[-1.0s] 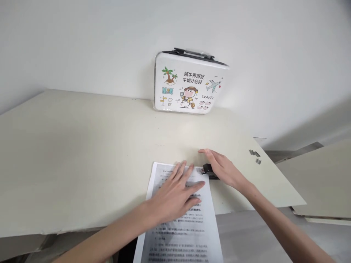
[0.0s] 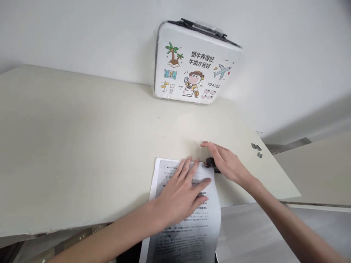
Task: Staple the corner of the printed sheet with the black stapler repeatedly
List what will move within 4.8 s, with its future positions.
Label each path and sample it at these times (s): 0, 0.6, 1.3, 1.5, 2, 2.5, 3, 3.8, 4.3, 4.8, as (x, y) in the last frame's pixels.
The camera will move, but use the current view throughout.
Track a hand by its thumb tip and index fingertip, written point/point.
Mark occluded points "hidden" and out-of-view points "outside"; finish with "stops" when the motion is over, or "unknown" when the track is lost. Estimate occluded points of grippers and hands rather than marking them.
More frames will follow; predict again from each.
printed paper sheet: (184, 212) (184, 213) (183, 210) (179, 212) (165, 189) (175, 177) (218, 137) (225, 140) stops
black stapler: (214, 164) (211, 164) (205, 164) (218, 163) (242, 172) (257, 164) (272, 163) (202, 131) (186, 125) (185, 127)
left hand: (209, 198)/(211, 181) (209, 199)/(211, 181) (209, 197)/(212, 179) (205, 196)/(209, 179) (186, 167)/(191, 155) (157, 198)/(171, 168) (221, 149)/(216, 133) (171, 112)/(169, 118) (166, 113)/(166, 119) (156, 106)/(156, 110)
right hand: (210, 143)/(199, 146) (209, 144)/(199, 148) (203, 149)/(196, 143) (219, 148)/(208, 158) (247, 168)/(239, 168) (256, 169)/(246, 169) (267, 167)/(256, 163) (202, 135)/(201, 133) (188, 130)/(187, 124) (197, 125)/(189, 127)

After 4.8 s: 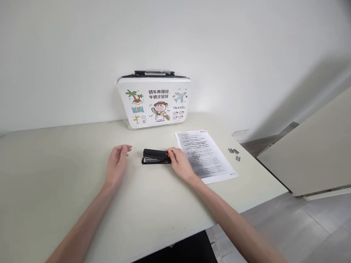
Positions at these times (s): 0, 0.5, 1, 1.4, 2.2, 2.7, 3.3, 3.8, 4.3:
black stapler: (157, 156) (156, 157) (153, 159) (152, 160) (159, 152) (162, 152) (126, 145) (120, 146) (124, 142)
short silver staple strip: hidden hidden hidden (133, 161) hidden hidden (136, 163) (141, 163) (228, 157)
left hand: (127, 146)/(130, 148) (125, 147)/(129, 149) (130, 153)/(139, 153) (130, 155)/(139, 152) (137, 156)/(139, 147) (142, 158)/(141, 154) (126, 156)/(135, 152) (134, 154)/(144, 153) (145, 145)/(144, 135)
right hand: (169, 151)/(164, 154) (161, 162)/(161, 153) (168, 161)/(157, 163) (168, 160)/(156, 164) (175, 157)/(166, 153) (169, 154)/(168, 149) (131, 146)/(132, 141) (144, 166)/(143, 163) (228, 160)/(230, 160)

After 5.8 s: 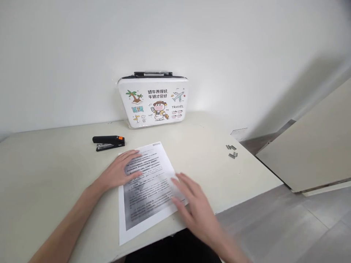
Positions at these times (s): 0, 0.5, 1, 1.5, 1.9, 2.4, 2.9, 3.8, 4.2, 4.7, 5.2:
printed paper sheet: (147, 186) (134, 194) (122, 197) stops
bunch of staple strips: (232, 151) (232, 148) (188, 139) (148, 138) (140, 145) (139, 145) (138, 145) (139, 145) (136, 146) (138, 146) (135, 148)
left hand: (141, 173)/(141, 156) (134, 176)/(136, 162) (137, 176)/(139, 164) (134, 176)/(135, 168) (126, 173)/(128, 168) (122, 171)/(123, 167) stops
right hand: (177, 198)/(173, 178) (226, 151)/(237, 143) (184, 140)/(183, 137) (142, 136)/(141, 137) (132, 132)/(132, 137) (135, 132)/(135, 138) (140, 137)/(140, 141) (143, 147)/(141, 143) (137, 143)/(139, 139) (140, 144)/(137, 142) (137, 146)/(129, 140)

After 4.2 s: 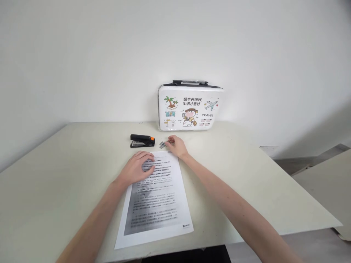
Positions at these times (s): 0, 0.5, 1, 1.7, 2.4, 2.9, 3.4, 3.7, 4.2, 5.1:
black stapler: (143, 140) (143, 140) (143, 140) (143, 140) (143, 140) (143, 140) (143, 140) (143, 140) (143, 140) (167, 138)
left hand: (154, 166)/(154, 163) (154, 166)/(154, 163) (154, 166)/(155, 163) (154, 166)/(155, 163) (150, 158)/(149, 157) (133, 158)/(133, 163) (137, 160)/(137, 164) (138, 161)/(138, 164) (147, 140)/(144, 130) (165, 142)/(165, 136)
right hand: (166, 143)/(168, 140) (169, 144)/(166, 142) (167, 146)/(161, 139) (165, 146)/(161, 144) (212, 162)/(207, 160) (237, 197)/(230, 195) (237, 199)/(229, 196) (237, 199)/(229, 197) (239, 199)/(230, 197) (241, 197)/(231, 189)

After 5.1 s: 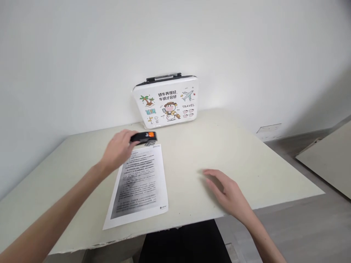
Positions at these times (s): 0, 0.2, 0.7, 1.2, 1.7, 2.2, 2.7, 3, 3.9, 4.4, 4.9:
black stapler: (143, 137) (183, 158) (203, 168) stops
short silver staple strip: hidden hidden hidden hidden hidden hidden hidden hidden (166, 137) (174, 161) (178, 162)
left hand: (138, 141)/(139, 135) (178, 158)/(179, 152) (200, 176)/(196, 158) (179, 177)/(179, 163) (174, 159)/(175, 155) (156, 142)/(153, 138) (194, 172)/(189, 170) (174, 167)/(174, 161) (164, 134)/(168, 137) (177, 156)/(181, 155) (183, 164)/(185, 159)
right hand: (209, 180)/(204, 175) (221, 170)/(215, 166) (218, 162)/(209, 162) (219, 158)/(212, 158) (219, 158)/(211, 159) (203, 170)/(204, 164) stops

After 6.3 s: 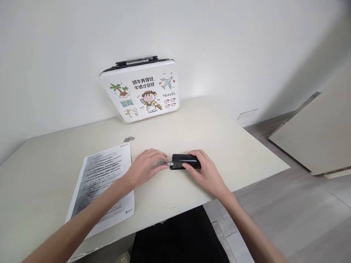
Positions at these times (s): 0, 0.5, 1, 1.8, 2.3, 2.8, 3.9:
printed paper sheet: (103, 186) (103, 186) (103, 186) (103, 186) (103, 186) (105, 212) (140, 223)
black stapler: (186, 161) (186, 162) (186, 162) (186, 164) (182, 168) stops
left hand: (169, 167)/(167, 164) (167, 165)/(164, 164) (167, 165)/(165, 165) (163, 170)/(162, 168) (165, 171)/(158, 168) (121, 159)/(114, 161) (161, 202)/(166, 182)
right hand: (186, 164)/(186, 158) (186, 165)/(186, 159) (185, 164)/(186, 158) (185, 166)/(185, 160) (182, 170)/(183, 163) (182, 171)/(182, 165) (177, 152)/(177, 153)

